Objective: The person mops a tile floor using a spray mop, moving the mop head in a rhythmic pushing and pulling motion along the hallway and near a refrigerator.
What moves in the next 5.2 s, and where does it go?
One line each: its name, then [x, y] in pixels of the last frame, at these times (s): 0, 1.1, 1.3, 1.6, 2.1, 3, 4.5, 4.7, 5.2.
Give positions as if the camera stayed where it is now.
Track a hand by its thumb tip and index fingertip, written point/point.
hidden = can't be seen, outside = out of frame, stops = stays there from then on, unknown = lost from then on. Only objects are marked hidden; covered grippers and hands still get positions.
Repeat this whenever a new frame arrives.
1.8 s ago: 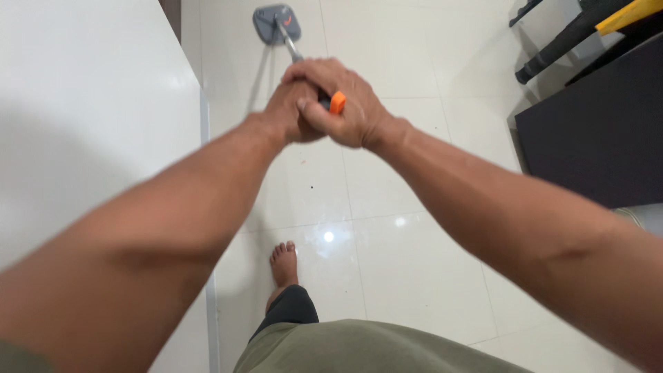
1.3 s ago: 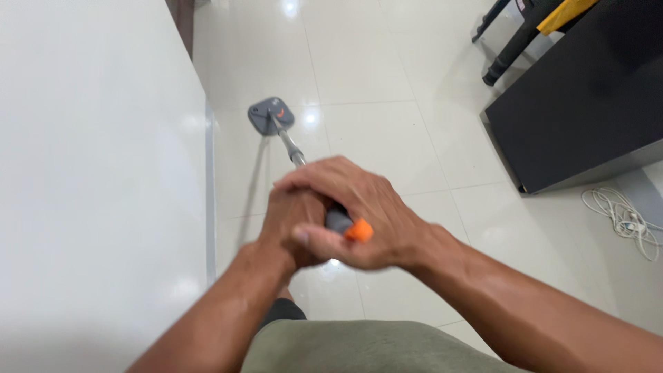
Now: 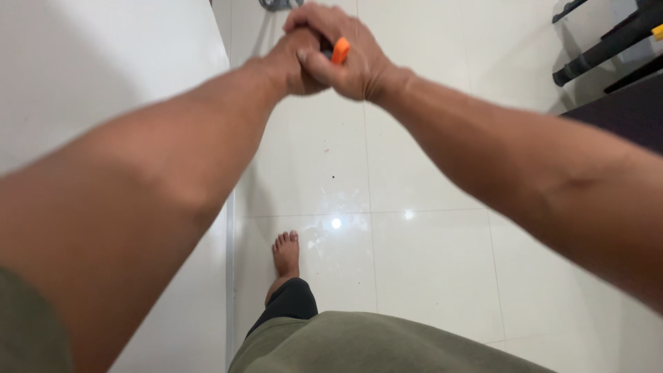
gray flat mop with metal pole and orange loop: [325, 50] outside [299, 8] [326, 48] outside outside outside outside [306, 4]
left hand: [342, 69]/[352, 59] [350, 86]/[348, 78] [348, 77]/[353, 51] [335, 62]/[340, 48] [332, 68]/[344, 52] [349, 89]/[352, 76] [343, 79]/[341, 64] [349, 80]/[348, 61] [354, 94]/[343, 81]
right hand: [308, 63]/[292, 30] [323, 61]/[300, 29] [317, 70]/[298, 38] [310, 65]/[290, 31] [308, 58]/[292, 30] [317, 60]/[296, 35] [303, 48]/[295, 9] [291, 60]/outside [293, 65]/[289, 42]

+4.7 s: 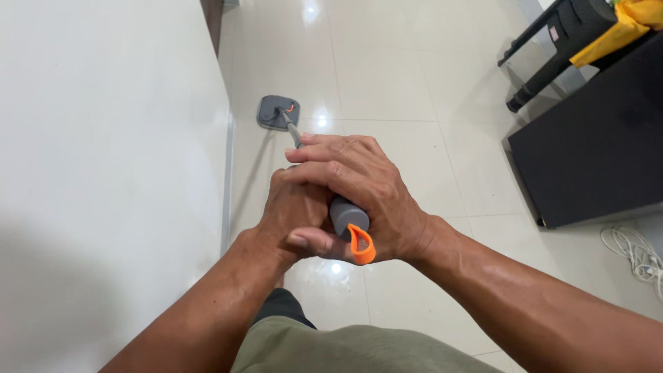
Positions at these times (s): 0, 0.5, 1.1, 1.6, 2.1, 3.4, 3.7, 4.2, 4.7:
gray flat mop with metal pole and orange loop: [296, 137] [298, 155] [285, 153] [307, 138] [306, 155] [299, 152] [303, 139] [289, 147] [285, 173]
left hand: [353, 213]/[349, 191] [358, 222]/[345, 207] [341, 223]/[334, 206] [363, 217]/[361, 196] [372, 230]/[365, 216] [351, 220]/[350, 189] [361, 231]/[353, 204] [366, 240]/[355, 211] [348, 242]/[340, 214]
right hand: [291, 246]/[286, 179] [293, 239]/[285, 208] [287, 213]/[286, 182] [306, 221]/[306, 187] [315, 221]/[310, 197] [283, 249]/[286, 206] [294, 240]/[293, 199] [284, 227]/[279, 201] [281, 242]/[276, 207]

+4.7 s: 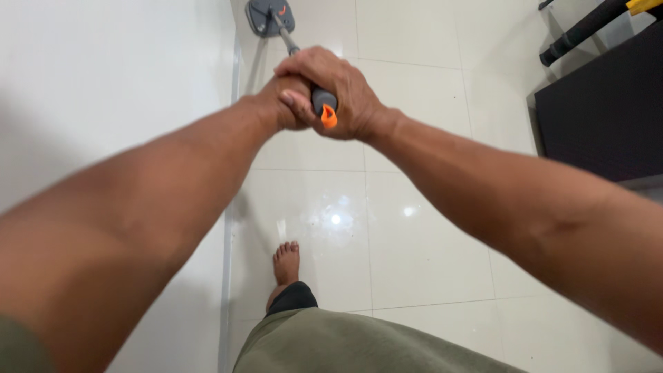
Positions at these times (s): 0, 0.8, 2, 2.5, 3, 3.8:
gray flat mop with metal pole and orange loop: [292, 49] [309, 27] [316, 42] [312, 26] [295, 58] [323, 33]
left hand: [344, 134]/[338, 109] [351, 134]/[348, 107] [343, 130]/[344, 105] [351, 134]/[351, 108] [339, 130]/[345, 108] [358, 124]/[371, 97]
right hand: [284, 100]/[282, 71] [297, 79]/[294, 55] [299, 103]/[299, 78] [304, 98]/[302, 74] [287, 111]/[287, 84] [301, 91]/[307, 64]

